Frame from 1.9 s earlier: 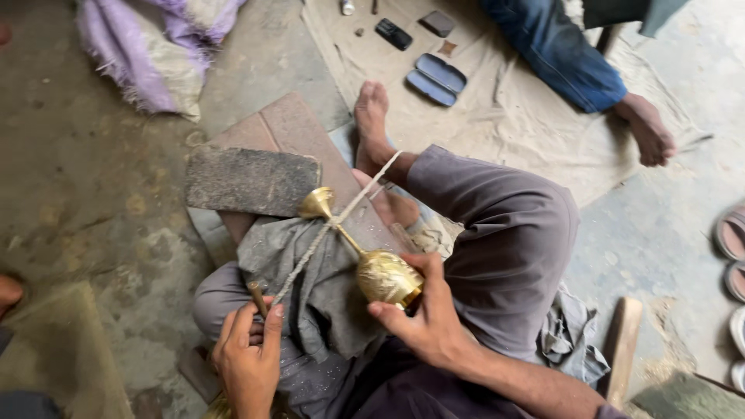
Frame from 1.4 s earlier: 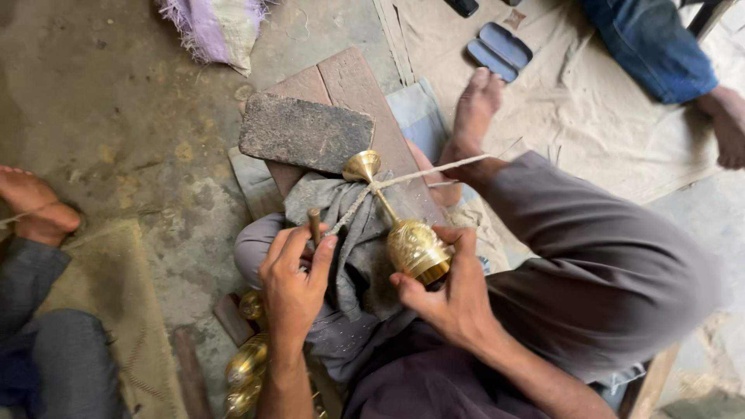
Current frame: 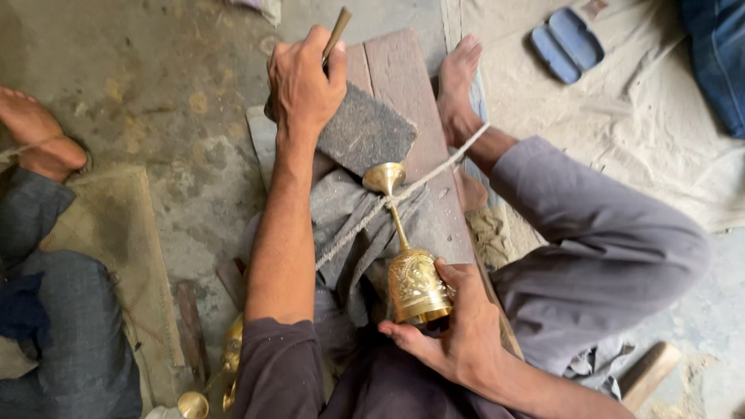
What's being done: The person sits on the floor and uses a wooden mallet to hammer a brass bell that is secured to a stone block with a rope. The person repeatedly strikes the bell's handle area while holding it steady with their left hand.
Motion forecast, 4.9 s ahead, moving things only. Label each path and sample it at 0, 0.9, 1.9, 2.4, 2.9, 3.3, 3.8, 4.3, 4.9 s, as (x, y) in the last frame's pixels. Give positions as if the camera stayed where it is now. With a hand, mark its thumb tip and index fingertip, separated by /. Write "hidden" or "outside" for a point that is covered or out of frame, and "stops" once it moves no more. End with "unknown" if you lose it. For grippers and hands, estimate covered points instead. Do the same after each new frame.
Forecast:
engraved brass goblet: (410, 262) (400, 279) stops
small metal chisel: (333, 40) (337, 150) (388, 169) (434, 175) (448, 181) (443, 174) (406, 164) (380, 160) (439, 183)
wooden mallet stick: (503, 324) (481, 267) (527, 145) (536, 210) (547, 226) (616, 204) (545, 161) (509, 121) (603, 198)
left hand: (353, 20)/(337, 32) (361, 163)/(352, 152) (403, 178)/(387, 165) (416, 177)/(438, 165) (425, 181)/(449, 172) (423, 182)/(443, 167) (408, 173)/(414, 148) (398, 174)/(386, 167) (418, 180)/(438, 175)
right hand: (393, 329)/(449, 265) (467, 276)/(490, 247) (557, 151)/(560, 114) (547, 228)/(554, 205) (546, 246)/(577, 224) (545, 238)/(576, 209) (562, 157)/(566, 147) (545, 144)/(539, 104) (561, 217)/(584, 194)

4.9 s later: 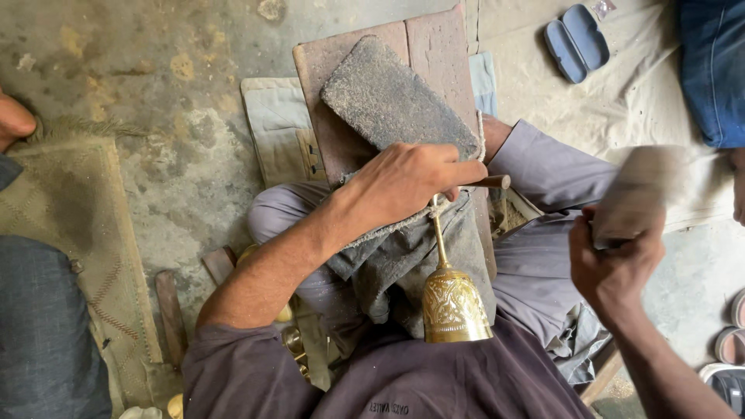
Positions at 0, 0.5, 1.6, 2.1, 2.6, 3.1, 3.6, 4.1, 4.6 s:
small metal chisel: (480, 182) (431, 153) (399, 173) (401, 320) (440, 315) (452, 147) (487, 163) (461, 144) (418, 156)
wooden mallet stick: (629, 204) (609, 187) (553, 169) (519, 281) (527, 263) (600, 215) (563, 207) (548, 207) (597, 89)
left hand: (457, 177)/(479, 173) (445, 173)/(439, 149) (417, 171)/(410, 159) (423, 337)/(409, 308) (443, 330)/(439, 309) (461, 168)/(456, 134) (467, 172)/(488, 157) (467, 164)/(464, 143) (440, 164)/(418, 160)
right hand: (588, 220)/(616, 200) (633, 222)/(648, 202) (555, 172)/(582, 164) (487, 331)/(506, 284) (495, 315)/(498, 290) (549, 253)/(584, 216) (536, 247)/(572, 211) (531, 241)/(549, 213) (592, 141)/(613, 85)

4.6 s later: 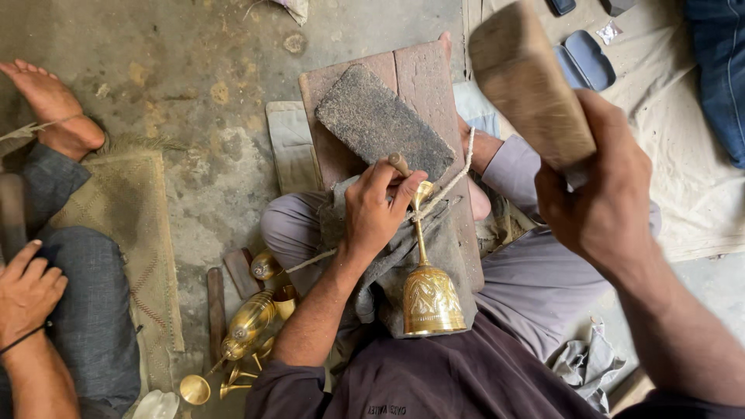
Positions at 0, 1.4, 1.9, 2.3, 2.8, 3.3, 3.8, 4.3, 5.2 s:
small metal chisel: (403, 169) (449, 171) (396, 166) (438, 162) (452, 185) (427, 165) (412, 169) (386, 177) (366, 175)
wooden mallet stick: (549, 111) (570, 185) (524, 128) (567, 120) (570, 219) (585, 178) (535, 141) (577, 176) (539, 325)
left hand: (422, 177)/(404, 172) (443, 189)/(453, 154) (416, 176)/(402, 173) (438, 178)/(441, 155) (435, 189)/(459, 180) (434, 182)/(431, 150) (421, 171)/(419, 157) (398, 179)/(388, 176) (389, 163)/(377, 157)
right hand: (552, 157)/(561, 107) (564, 200)/(590, 168) (534, 130)/(517, 110) (582, 160)/(575, 125) (536, 216)/(558, 197) (583, 205)/(599, 170) (544, 146)/(543, 122) (513, 172)/(533, 143) (424, 303)/(422, 265)

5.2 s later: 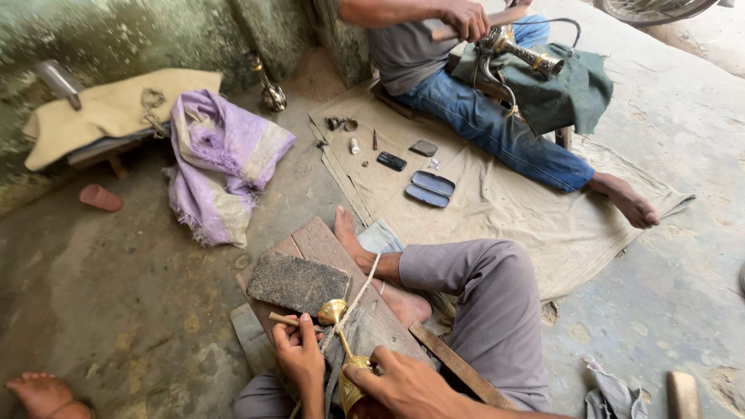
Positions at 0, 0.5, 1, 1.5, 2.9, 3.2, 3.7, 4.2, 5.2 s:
small metal chisel: (291, 321) (285, 328) (287, 326) (283, 317) (313, 283) (314, 299) (332, 287) (366, 300) (322, 293)
wooden mallet stick: (463, 370) (463, 370) (454, 358) (462, 332) (437, 297) (395, 242) (393, 244) (419, 300) (367, 238)
left hand: (302, 305)/(295, 306) (297, 304)/(287, 306) (298, 309)/(289, 307) (296, 312)/(288, 312) (326, 287)/(314, 285) (326, 298)/(318, 303) (341, 297)/(328, 284) (354, 305)/(372, 295) (332, 299)/(319, 286)
right hand: (368, 399)/(351, 366) (379, 380)/(373, 349) (448, 372)/(458, 342) (456, 341)/(474, 331) (434, 325)/(443, 310) (416, 258)/(413, 237) (420, 250)/(410, 235) (436, 315)/(434, 289) (384, 232)/(375, 227)

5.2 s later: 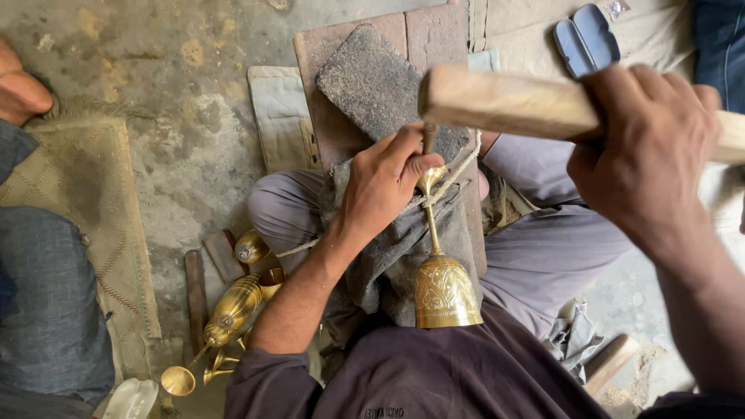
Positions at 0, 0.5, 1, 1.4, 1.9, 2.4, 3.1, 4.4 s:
small metal chisel: (428, 142) (416, 140) (476, 159) (452, 177) (449, 149) (401, 155) (374, 156) (495, 156)
wooden mallet stick: (576, 113) (567, 65) (581, 166) (565, 194) (610, 150) (558, 115) (479, 252) (556, 229)
left hand: (440, 159)/(429, 129) (434, 153)/(415, 147) (460, 157)/(480, 153) (442, 170)/(465, 172) (449, 174)/(454, 148) (420, 162)/(410, 157) (394, 163)/(382, 163) (478, 167)/(495, 145)
right hand: (595, 114)/(592, 99) (576, 112)/(592, 77) (579, 168)/(598, 160) (584, 180)/(600, 172) (589, 157)/(605, 145) (552, 110)/(553, 103) (465, 325)/(496, 263) (528, 265)/(546, 230)

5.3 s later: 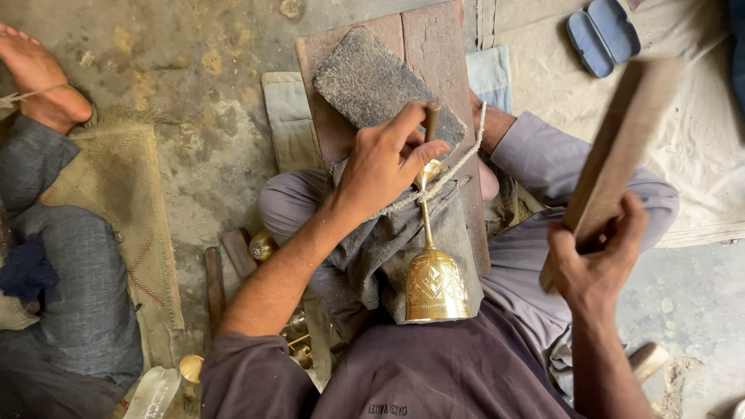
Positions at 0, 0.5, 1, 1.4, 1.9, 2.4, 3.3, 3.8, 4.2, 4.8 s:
small metal chisel: (431, 126) (436, 147) (484, 155) (467, 132) (465, 145) (415, 136) (479, 163) (445, 152) (448, 146) (398, 147)
wooden mallet stick: (603, 175) (581, 137) (559, 180) (575, 200) (598, 165) (543, 93) (619, 193) (594, 181) (655, 173) (544, 105)
left hand: (447, 146)/(431, 121) (449, 159)/(434, 135) (475, 151)/(490, 149) (468, 157)/(466, 130) (460, 160)/(470, 136) (434, 150)/(413, 143) (458, 161)/(474, 159) (449, 162)/(456, 144) (445, 161)/(450, 133) (412, 154)/(401, 144)
right hand: (562, 221)/(604, 191) (617, 145)/(621, 105) (564, 218)/(582, 193) (560, 226)/(584, 200) (614, 172)/(630, 158) (587, 117)/(597, 101) (557, 212)/(582, 199) (603, 198)/(611, 185) (605, 176)/(634, 150) (554, 80)/(554, 92)

